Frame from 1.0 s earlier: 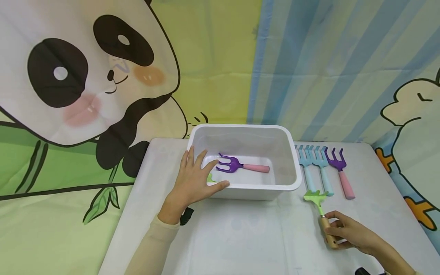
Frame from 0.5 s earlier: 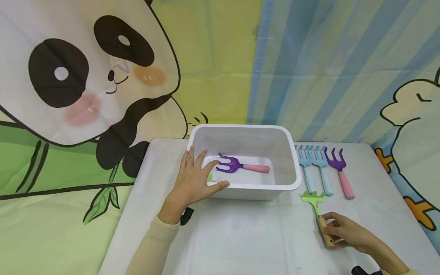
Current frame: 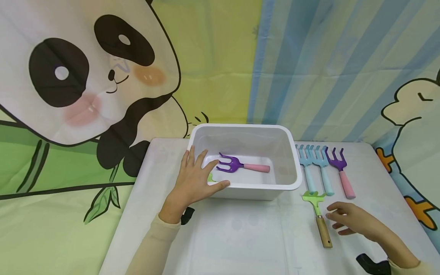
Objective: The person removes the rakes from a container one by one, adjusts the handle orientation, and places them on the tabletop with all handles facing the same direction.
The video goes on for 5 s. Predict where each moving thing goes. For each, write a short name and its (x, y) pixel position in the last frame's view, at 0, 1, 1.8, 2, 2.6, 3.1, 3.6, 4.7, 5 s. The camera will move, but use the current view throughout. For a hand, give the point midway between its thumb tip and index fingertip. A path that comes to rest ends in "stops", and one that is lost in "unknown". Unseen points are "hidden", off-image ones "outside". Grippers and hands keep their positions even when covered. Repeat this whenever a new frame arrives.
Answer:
green rake with wooden handle: (211, 180) (211, 180) (211, 180) (211, 180) (211, 180) (211, 180) (226, 179) (244, 151) (254, 149)
right hand: (324, 214) (280, 150) (230, 163) (229, 170) (233, 188) (232, 191) (233, 186) (253, 162) (262, 161)

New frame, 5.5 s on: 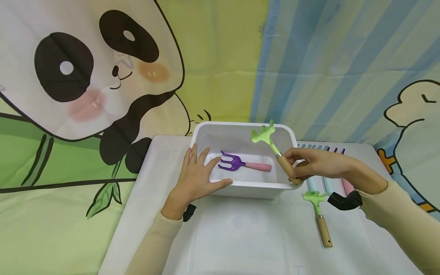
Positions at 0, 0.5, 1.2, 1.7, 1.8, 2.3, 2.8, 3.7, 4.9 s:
green rake with wooden handle: (278, 155) (304, 165) (336, 184) (347, 206) (348, 211) (349, 221) (345, 220) (341, 219) (341, 219)
right hand: (287, 170) (310, 180) (341, 199) (350, 222) (350, 226) (353, 237) (350, 235) (335, 181) (253, 139)

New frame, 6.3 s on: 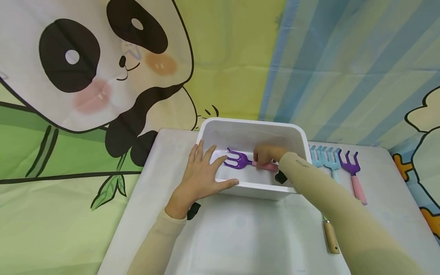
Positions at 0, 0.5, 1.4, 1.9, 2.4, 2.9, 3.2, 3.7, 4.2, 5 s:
purple rake with pink handle: (252, 163) (251, 163) (251, 165) (251, 159) (262, 152) (282, 150) (301, 155) (336, 170) (361, 194) (388, 233)
right hand: (255, 167) (255, 167) (256, 170) (256, 165) (268, 157) (288, 157) (306, 163) (341, 179) (363, 202) (388, 244)

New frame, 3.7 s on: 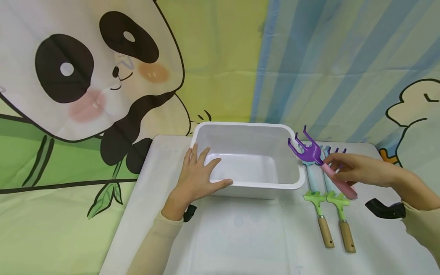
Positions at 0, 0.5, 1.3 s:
purple rake with pink handle: (322, 165) (348, 187) (377, 224)
right hand: (328, 173) (351, 195) (378, 234)

